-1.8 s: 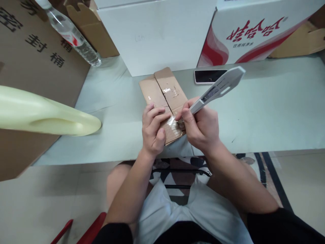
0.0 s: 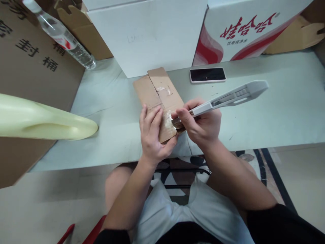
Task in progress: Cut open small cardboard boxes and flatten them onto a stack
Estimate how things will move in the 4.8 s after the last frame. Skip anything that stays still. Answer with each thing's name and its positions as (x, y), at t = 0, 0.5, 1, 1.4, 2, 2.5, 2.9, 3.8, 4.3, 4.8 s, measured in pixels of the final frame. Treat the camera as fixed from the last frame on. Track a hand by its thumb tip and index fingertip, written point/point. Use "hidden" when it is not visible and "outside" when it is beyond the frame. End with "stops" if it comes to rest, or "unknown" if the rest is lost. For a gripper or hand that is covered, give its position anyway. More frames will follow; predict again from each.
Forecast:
small brown taped cardboard box: (158, 104) (160, 102) (160, 103) (161, 104) (162, 105) (157, 105) (150, 116) (161, 130) (162, 128) (162, 133)
white utility knife: (221, 102) hidden hidden hidden (228, 98) (198, 96) (212, 108) stops
left hand: (178, 135)/(166, 110) (178, 135)/(169, 111) (177, 135)/(168, 111) (173, 139)/(160, 110) (165, 139)/(154, 110) (134, 138)/(130, 111) (93, 113)/(105, 114) (113, 112)/(108, 117) (106, 120)/(131, 107) (109, 136)/(126, 115)
right hand: (175, 109)/(179, 117) (182, 101)/(179, 116) (191, 100)/(178, 119) (206, 97)/(189, 114) (236, 74)/(222, 96) (198, 106)/(197, 100) (200, 95)/(195, 89) (199, 111)/(186, 105) (202, 109)/(189, 101) (200, 105)/(188, 113)

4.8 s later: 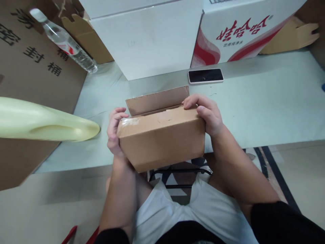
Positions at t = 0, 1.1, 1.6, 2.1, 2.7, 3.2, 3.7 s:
small brown taped cardboard box: (161, 132) (166, 139) (155, 117) (178, 111) (165, 108) (141, 92) (163, 100)
left hand: (111, 135)/(127, 116) (124, 124)/(136, 121) (114, 116)/(121, 124) (158, 124)/(157, 126) (155, 133)/(147, 110) (123, 114)/(129, 112) unknown
right hand: (196, 105)/(186, 112) (201, 91)/(193, 99) (196, 96)/(186, 81) (193, 100)/(200, 70) (182, 99)/(181, 85) (173, 116)/(169, 105) (166, 125)/(170, 102)

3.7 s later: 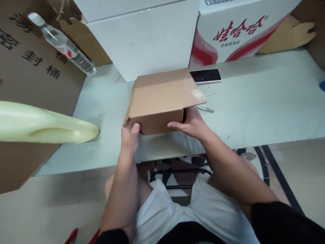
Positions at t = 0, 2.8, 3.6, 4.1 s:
small brown taped cardboard box: (161, 102) (152, 91) (224, 57) (283, 30)
right hand: (164, 126)/(169, 103) (227, 90)/(201, 99) unknown

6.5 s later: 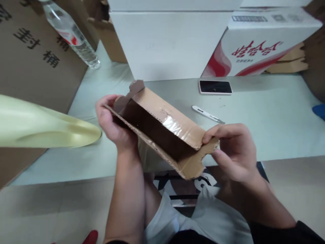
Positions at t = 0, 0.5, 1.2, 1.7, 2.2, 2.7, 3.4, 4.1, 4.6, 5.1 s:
small brown cardboard box with tabbed flaps: (160, 132) (178, 135) (181, 118) (181, 112) (177, 108) (177, 113) (178, 113) (170, 114) (186, 92) (192, 107)
left hand: (102, 109)/(116, 99) (110, 103)/(123, 106) (128, 105)/(131, 113) (127, 109)/(130, 116) (131, 110)/(135, 115) (149, 105)/(129, 95) (144, 108)/(152, 102) (130, 108)/(136, 100) (148, 104)/(155, 111) (159, 109)/(156, 112)
right hand: (210, 151)/(213, 145) (216, 169)/(203, 166) (223, 139)/(208, 130) (221, 130)/(222, 94) (201, 124)/(193, 117) (221, 133)/(230, 98) (217, 117)/(212, 103) (200, 135)/(195, 112) (214, 140)/(205, 121) (207, 134)/(199, 130)

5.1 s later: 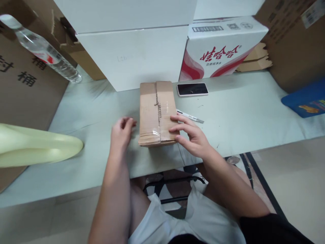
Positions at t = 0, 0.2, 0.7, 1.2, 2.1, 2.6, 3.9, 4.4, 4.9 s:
white utility knife: (190, 117) (190, 117) (190, 117) (186, 116) (247, 101) (213, 154) (210, 159) (220, 162) (232, 163)
small brown cardboard box with tabbed flaps: (158, 114) (157, 115) (160, 114) (161, 115) (164, 115) stops
left hand: (134, 118)/(134, 120) (130, 124)/(138, 114) (145, 128)/(152, 122) (158, 138)/(157, 124) (173, 144)/(172, 131) (175, 143)/(175, 132) stops
right hand: (174, 137)/(169, 133) (172, 137)/(167, 134) (190, 121)/(186, 121) (189, 122)/(187, 121) (224, 105)/(224, 105) (184, 137)/(181, 136) (184, 138)/(184, 140) (189, 142)/(188, 145) (193, 145)/(194, 150)

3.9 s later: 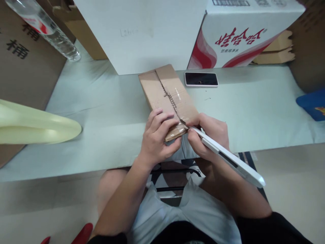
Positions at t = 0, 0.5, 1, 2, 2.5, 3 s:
white utility knife: (224, 155) (236, 159) (251, 162) (209, 124) (201, 124) (190, 126)
small brown cardboard box with tabbed flaps: (168, 102) (169, 102) (170, 102) (170, 100) (163, 100) (158, 100)
left hand: (178, 135)/(180, 122) (178, 135)/(179, 124) (178, 134)/(180, 123) (173, 137)/(183, 134) (164, 138)/(170, 136) (155, 131)/(152, 125)
right hand: (189, 130)/(189, 132) (195, 134)/(193, 137) (199, 138)/(199, 143) (197, 113)/(198, 109) (196, 116)/(196, 110) (199, 119)/(191, 110)

